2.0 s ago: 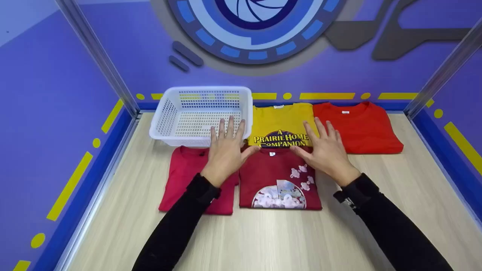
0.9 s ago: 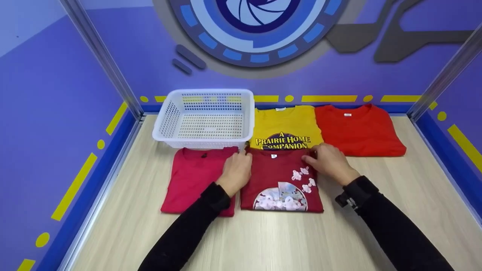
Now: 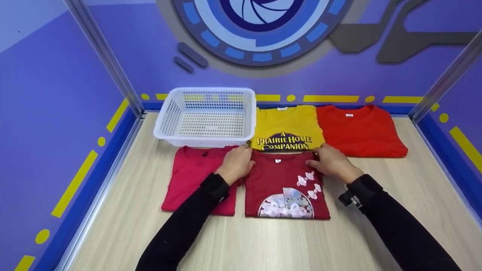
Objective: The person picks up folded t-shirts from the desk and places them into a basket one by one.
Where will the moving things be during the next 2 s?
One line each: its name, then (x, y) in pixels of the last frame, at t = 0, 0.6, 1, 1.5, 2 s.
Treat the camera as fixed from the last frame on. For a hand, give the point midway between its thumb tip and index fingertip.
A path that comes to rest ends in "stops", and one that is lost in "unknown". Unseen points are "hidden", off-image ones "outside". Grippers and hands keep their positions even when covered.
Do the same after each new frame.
maroon t-shirt with floral print: (286, 185) (286, 186) (286, 185) (283, 168) (254, 134)
left hand: (254, 162) (255, 163) (258, 159) (252, 150) (223, 122)
right hand: (311, 162) (312, 166) (314, 161) (321, 147) (302, 120)

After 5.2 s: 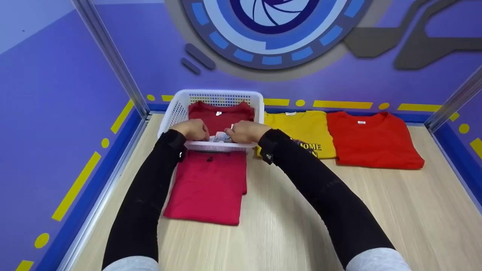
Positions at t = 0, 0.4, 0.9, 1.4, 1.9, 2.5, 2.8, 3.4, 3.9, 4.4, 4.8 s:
crimson pink t-shirt: (208, 187) (208, 187) (208, 187) (211, 188) (241, 198) (281, 201) (281, 201) (281, 200) (281, 201) (281, 195) (276, 181)
left hand: (211, 141) (209, 134) (214, 156) (203, 173) (227, 183) (260, 187) (257, 174) (253, 172) (255, 174) (251, 173) (249, 158)
right hand: (234, 139) (233, 133) (232, 169) (235, 180) (261, 186) (302, 190) (309, 175) (305, 171) (306, 171) (309, 165) (313, 155)

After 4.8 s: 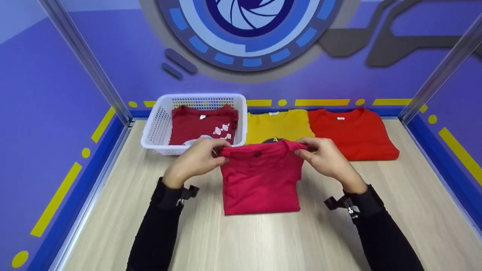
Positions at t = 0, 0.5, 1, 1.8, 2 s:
crimson pink t-shirt: (261, 179) (250, 158) (210, 143) (192, 127) (192, 128)
left hand: (234, 158) (213, 144) (175, 127) (168, 101) (170, 100)
right hand: (296, 152) (289, 143) (247, 122) (228, 104) (228, 104)

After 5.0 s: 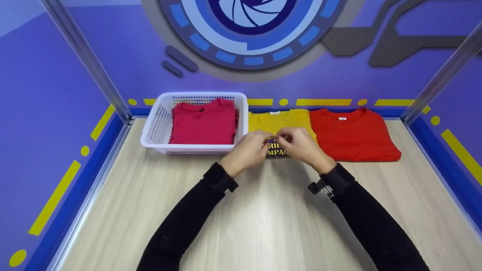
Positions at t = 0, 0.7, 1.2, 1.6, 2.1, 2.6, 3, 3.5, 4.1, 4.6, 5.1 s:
yellow printed t-shirt: (279, 127) (280, 135) (278, 142) (278, 154) (273, 173) (274, 187) (273, 193) stops
left hand: (273, 143) (267, 146) (267, 155) (266, 167) (265, 185) (261, 198) (257, 203) (243, 165) (238, 169) stops
right hand: (279, 141) (300, 140) (300, 150) (297, 164) (295, 183) (300, 195) (299, 200) (304, 169) (303, 165) (302, 163) (304, 161)

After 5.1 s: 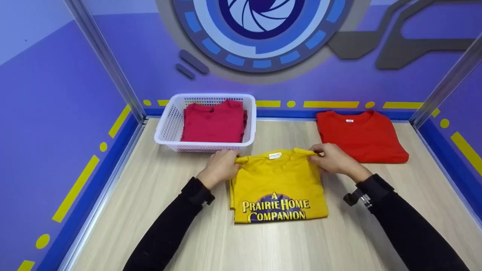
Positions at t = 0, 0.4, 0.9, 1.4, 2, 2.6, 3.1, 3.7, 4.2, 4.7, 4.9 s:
yellow printed t-shirt: (278, 187) (272, 173) (261, 147) (228, 141) (201, 128) (207, 126) (209, 126) (210, 126) stops
left hand: (244, 165) (237, 153) (220, 132) (188, 122) (166, 102) (175, 102) (178, 107) (178, 107) (180, 105) (184, 107) (193, 118)
right hand: (310, 160) (312, 151) (308, 134) (275, 128) (243, 107) (246, 108) (244, 113) (244, 112) (244, 110) (246, 106) (242, 115)

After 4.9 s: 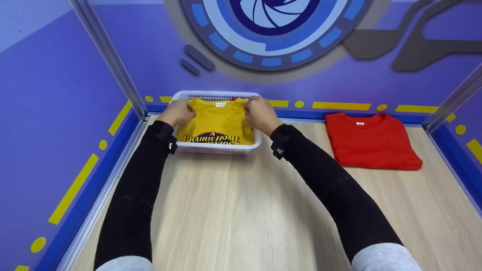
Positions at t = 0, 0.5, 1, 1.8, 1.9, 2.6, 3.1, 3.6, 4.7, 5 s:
bright red t-shirt: (373, 142) (373, 142) (373, 142) (373, 142) (373, 142) (362, 142) (321, 144) (299, 145) (298, 149) (300, 158)
left hand: (198, 117) (202, 143) (229, 130) (277, 176) (276, 177) (276, 179) (277, 180) (287, 171) (280, 152) (280, 159)
right hand: (249, 115) (249, 141) (245, 135) (319, 153) (334, 146) (362, 145) (323, 146) (302, 147) (313, 147) (313, 154)

